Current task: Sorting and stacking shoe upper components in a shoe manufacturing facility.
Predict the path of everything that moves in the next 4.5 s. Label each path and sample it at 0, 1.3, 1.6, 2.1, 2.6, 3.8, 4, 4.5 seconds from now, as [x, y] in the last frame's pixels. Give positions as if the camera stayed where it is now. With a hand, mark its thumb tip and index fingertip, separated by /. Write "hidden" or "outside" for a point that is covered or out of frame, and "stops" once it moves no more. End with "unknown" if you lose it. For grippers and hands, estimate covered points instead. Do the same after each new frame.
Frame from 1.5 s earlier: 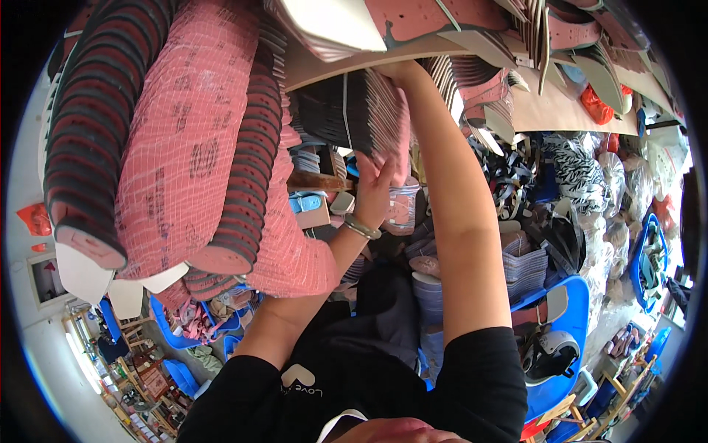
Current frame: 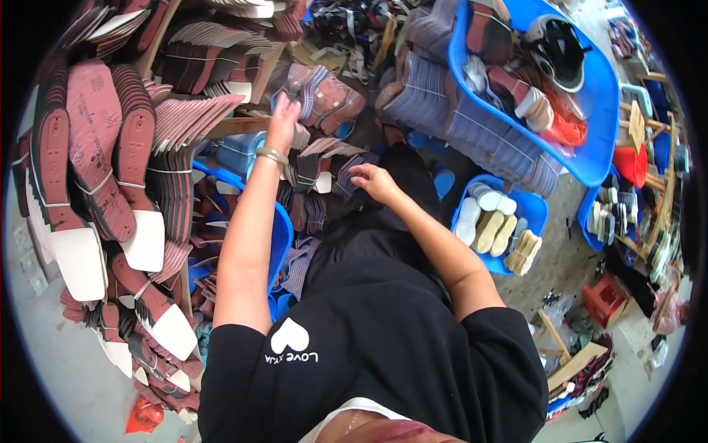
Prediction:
tied bundle of red and black insoles with white tips: [518, 95] [518, 95] [518, 95] [518, 95] [513, 104] [502, 169] [466, 188] [414, 197]
left hand: [296, 105]/[284, 96] [302, 273]/[305, 277] [326, 240]/[328, 258] [445, 155]/[440, 147] [506, 79]/[497, 95] [476, 111]/[473, 109] [477, 139]/[475, 120] [396, 161]/[419, 140]
right hand: [356, 180]/[354, 170] [454, 270]/[456, 262] [468, 283]/[471, 275] [539, 189]/[538, 180] [532, 95]/[534, 99] [535, 146]/[508, 125] [496, 170]/[474, 145] [477, 7]/outside

